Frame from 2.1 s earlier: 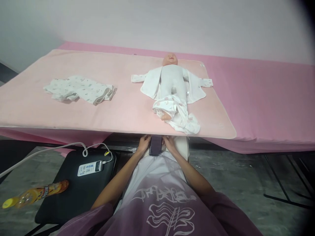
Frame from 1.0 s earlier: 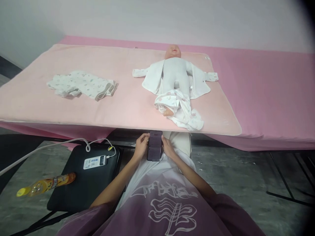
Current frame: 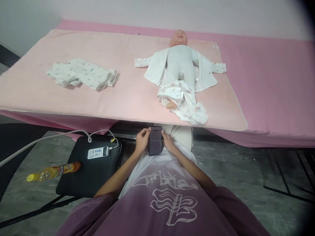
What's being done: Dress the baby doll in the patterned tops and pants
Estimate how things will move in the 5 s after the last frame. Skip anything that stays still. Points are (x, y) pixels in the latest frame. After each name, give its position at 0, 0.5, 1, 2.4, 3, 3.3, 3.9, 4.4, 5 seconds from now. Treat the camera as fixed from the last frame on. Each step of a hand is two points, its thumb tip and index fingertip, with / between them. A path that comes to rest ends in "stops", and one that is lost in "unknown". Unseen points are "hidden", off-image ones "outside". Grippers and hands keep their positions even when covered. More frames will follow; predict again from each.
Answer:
left hand: (151, 128)/(152, 135) (152, 128)/(152, 134) (152, 128)/(152, 134) (152, 127)/(152, 135) (152, 127)/(152, 135) (152, 127)/(152, 135) (152, 129)/(153, 134) (151, 135)/(152, 131) (150, 128)/(149, 135)
right hand: (162, 130)/(160, 139) (162, 130)/(160, 139) (162, 130)/(160, 139) (163, 130)/(161, 140) (163, 130)/(161, 139) (163, 130)/(162, 140) (161, 134)/(157, 138) (158, 153)/(156, 140) (159, 147)/(156, 142)

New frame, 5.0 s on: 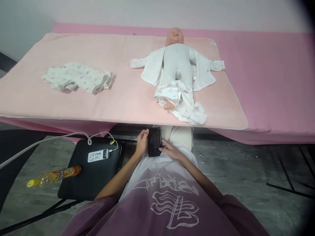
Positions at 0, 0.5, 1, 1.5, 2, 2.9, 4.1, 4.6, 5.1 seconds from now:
dark smartphone: (155, 142) (156, 138) (155, 138) (154, 138) (158, 137) stops
white pink-patterned baby pants: (180, 100) (180, 100) (180, 100) (180, 100) (180, 100) (180, 100) (181, 94) (179, 92) (181, 94)
left hand: (148, 129)/(148, 136) (151, 131)/(153, 130) (149, 128)/(150, 130) (148, 126)/(149, 135) (153, 122)/(155, 127) (181, 74)/(179, 69) (182, 84)/(180, 82) (184, 75)/(180, 79) (179, 85)/(184, 85)
right hand: (159, 148)/(155, 143) (155, 150)/(157, 138) (155, 153)/(155, 136) (156, 149)/(155, 138) (165, 136)/(164, 137) (189, 78)/(186, 73) (187, 74)/(183, 83) (188, 85)/(181, 87) (188, 82)/(182, 86)

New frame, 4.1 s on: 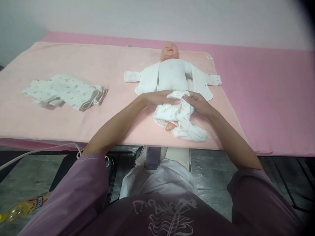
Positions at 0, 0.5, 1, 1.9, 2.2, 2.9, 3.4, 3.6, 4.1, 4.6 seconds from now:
white pink-patterned baby pants: (178, 115) (175, 111) (178, 114) (177, 111) (179, 114) (180, 119) (183, 125) (185, 125) (189, 126) (189, 126)
left hand: (179, 107)/(176, 102) (181, 95)/(177, 98) (175, 107)/(180, 104) (173, 116)/(181, 107) (175, 119)/(177, 115) (175, 127)/(179, 123) (186, 128)/(182, 123) (188, 124)/(181, 124) (187, 125)/(195, 117) (190, 125)/(192, 116)
right hand: (184, 97)/(180, 104) (185, 108)/(178, 106) (186, 105)/(179, 106) (187, 103)/(178, 104) (196, 127)/(181, 119) (186, 122)/(184, 113) (193, 130)/(196, 127) (196, 130)/(199, 126) (200, 130)/(203, 120) (197, 130)/(195, 123)

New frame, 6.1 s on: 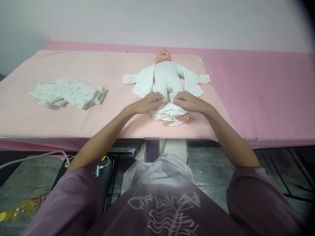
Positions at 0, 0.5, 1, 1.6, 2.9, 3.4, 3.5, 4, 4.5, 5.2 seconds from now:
white pink-patterned baby pants: (170, 113) (170, 111) (166, 104) (168, 97) (165, 102) (166, 101) (165, 101) (165, 98) (163, 97) (162, 99)
left hand: (167, 103)/(166, 107) (163, 93)/(157, 102) unknown
right hand: (173, 103)/(183, 105) (179, 93)/(183, 101) (180, 84)/(187, 91) (174, 74)/(180, 82) (166, 78)/(171, 77) (169, 71)/(171, 76) (167, 70)/(173, 78) (174, 69)/(170, 75) (168, 62)/(174, 70) (167, 61)/(171, 68)

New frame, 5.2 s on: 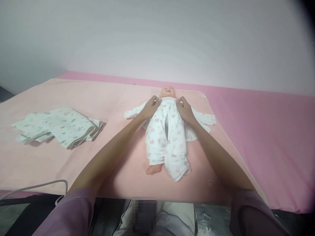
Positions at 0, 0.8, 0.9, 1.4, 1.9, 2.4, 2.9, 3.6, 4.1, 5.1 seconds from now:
white pink-patterned baby pants: (167, 134) (168, 130) (168, 131) (168, 138) (168, 139) (166, 147) stops
left hand: (163, 100)/(158, 105) (153, 164)/(152, 161) (154, 164)/(153, 157) (145, 176)/(142, 174) (178, 177)/(174, 174) (156, 118)/(156, 115) (149, 124)/(151, 121) (136, 122)/(130, 121) (165, 121)/(163, 118) (160, 101)/(162, 98)
right hand: (176, 100)/(179, 106) (170, 161)/(161, 155) (169, 162)/(164, 156) (169, 176)/(164, 169) (190, 176)/(190, 170) (192, 133)/(189, 128) (185, 122)/(183, 121) (201, 131)/(207, 130) (170, 123)/(170, 119) (177, 101)/(174, 99)

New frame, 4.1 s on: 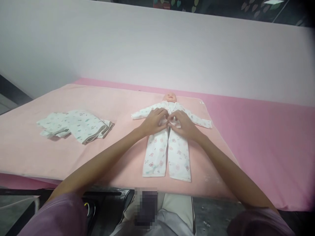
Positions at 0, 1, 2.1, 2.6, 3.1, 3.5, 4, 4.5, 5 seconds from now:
left hand: (167, 122)/(165, 119) (163, 106)/(165, 103) (171, 116)/(167, 117) (169, 116)/(169, 117) (170, 115)/(167, 117) (174, 116)/(166, 118) (173, 115)/(169, 117) (172, 110)/(165, 109) (171, 108)/(164, 108)
right hand: (172, 124)/(172, 120) (178, 106)/(175, 104) (172, 113)/(173, 115) (171, 115)/(172, 114) (170, 115)/(174, 113) (169, 115)/(175, 114) (173, 112)/(175, 116) (170, 105)/(177, 109) (174, 103)/(175, 108)

